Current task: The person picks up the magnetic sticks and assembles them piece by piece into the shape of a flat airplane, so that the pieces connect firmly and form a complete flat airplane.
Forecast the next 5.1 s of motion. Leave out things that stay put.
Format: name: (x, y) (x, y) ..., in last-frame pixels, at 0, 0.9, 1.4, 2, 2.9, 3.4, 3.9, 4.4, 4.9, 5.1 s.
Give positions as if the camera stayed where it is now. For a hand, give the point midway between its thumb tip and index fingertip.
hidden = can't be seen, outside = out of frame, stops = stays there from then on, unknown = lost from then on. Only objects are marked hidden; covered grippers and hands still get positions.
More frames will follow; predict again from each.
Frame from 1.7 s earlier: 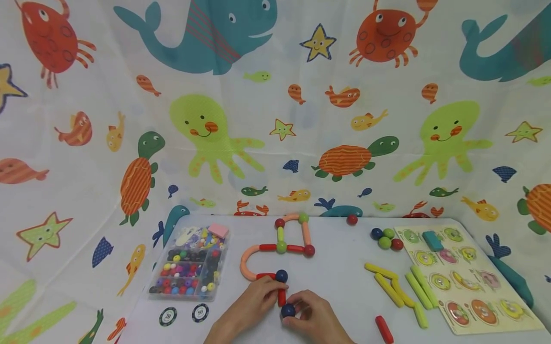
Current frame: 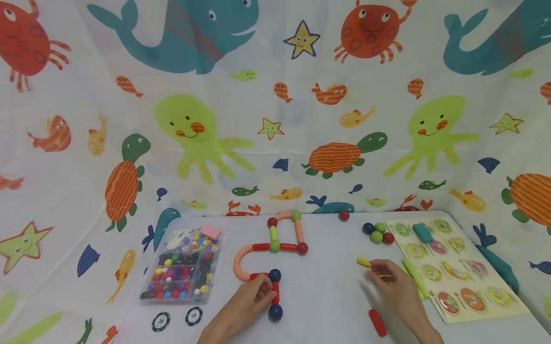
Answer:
curved yellow magnetic stick: hidden (391, 282) (390, 272) (322, 297) (295, 318) stops
left hand: (270, 294) (270, 296) (270, 300) (273, 303) (274, 304) (274, 302) (276, 300) stops
right hand: (365, 270) (389, 289) (386, 276) (317, 302) (290, 324) (295, 315) (331, 252) (347, 208) (340, 213) (340, 215)

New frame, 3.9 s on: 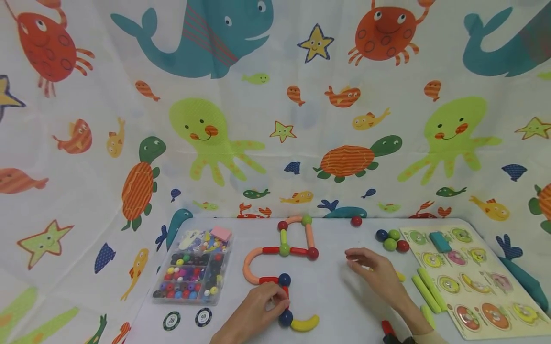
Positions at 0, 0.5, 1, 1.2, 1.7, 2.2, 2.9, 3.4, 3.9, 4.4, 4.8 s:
red magnetic ball: (356, 222) (356, 222) (361, 220) (361, 221) (355, 224) (342, 234) (328, 278) (323, 301) (322, 307) stops
left hand: (285, 304) (286, 305) (285, 305) (288, 308) (298, 316) (305, 320) (310, 332) stops
right hand: (342, 258) (359, 213) (352, 218) (352, 220) (350, 222) (338, 234) (322, 279) (318, 304) (314, 310) (312, 309) (334, 283)

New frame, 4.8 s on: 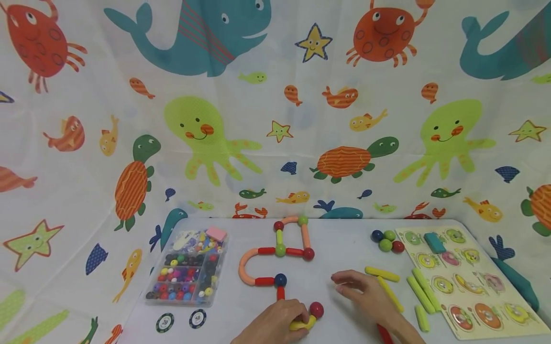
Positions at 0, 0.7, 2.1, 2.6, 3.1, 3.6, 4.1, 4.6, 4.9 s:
long yellow magnetic stick: (382, 274) (379, 274) (341, 265) (319, 280) (318, 287) stops
left hand: (306, 332) (306, 328) (306, 320) (308, 319) (309, 320) (311, 323) (310, 322) stops
right hand: (330, 284) (375, 268) (332, 259) (313, 273) (312, 280) (312, 281) (322, 273) (380, 243) (399, 240)

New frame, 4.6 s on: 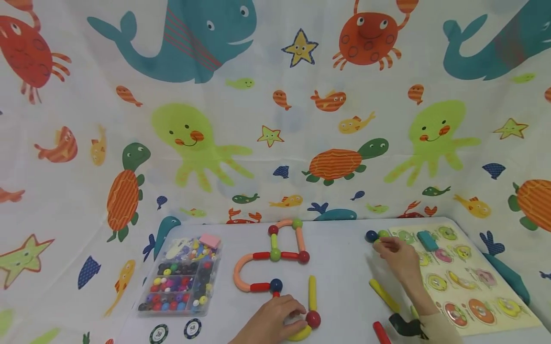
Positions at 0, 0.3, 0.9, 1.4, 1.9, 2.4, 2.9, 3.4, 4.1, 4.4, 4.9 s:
red magnetic ball: (391, 246) (391, 246) (392, 244) (394, 246) (376, 239) (331, 256) (314, 268) (311, 272) (305, 275) stops
left hand: (303, 324) (303, 323) (302, 321) (304, 305) (310, 303) (315, 307) (316, 308) (292, 289) (276, 287) stops
right hand: (374, 243) (393, 239) (391, 244) (394, 245) (372, 240) (328, 256) (309, 269) (306, 272) (300, 276) (300, 275) (331, 266)

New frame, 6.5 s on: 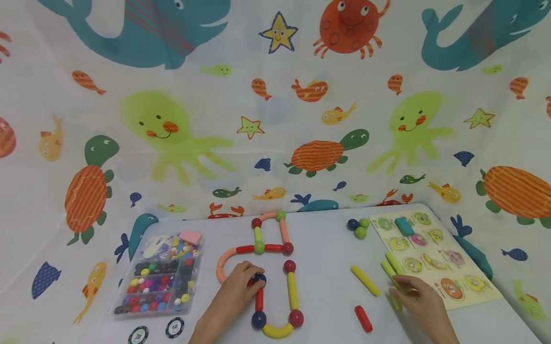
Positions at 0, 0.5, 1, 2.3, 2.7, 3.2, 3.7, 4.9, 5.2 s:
short lime green magnetic stick: (396, 301) (395, 296) (394, 298) (298, 259) (275, 271) (274, 277) stops
right hand: (390, 286) (386, 294) (387, 300) (291, 263) (267, 275) (267, 276) (282, 265) (284, 272) (312, 261)

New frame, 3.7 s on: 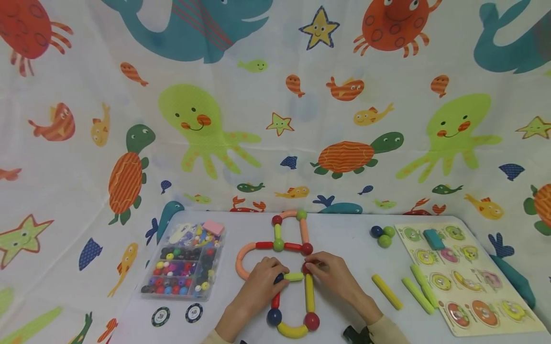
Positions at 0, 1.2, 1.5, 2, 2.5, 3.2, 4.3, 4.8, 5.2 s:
long yellow magnetic stick: (387, 291) (387, 291) (387, 291) (387, 291) (384, 287) (338, 255) (327, 255) stops
right hand: (301, 266) (303, 273) (333, 265) (381, 282) (380, 290) (332, 257) (335, 255) (399, 267) (413, 288)

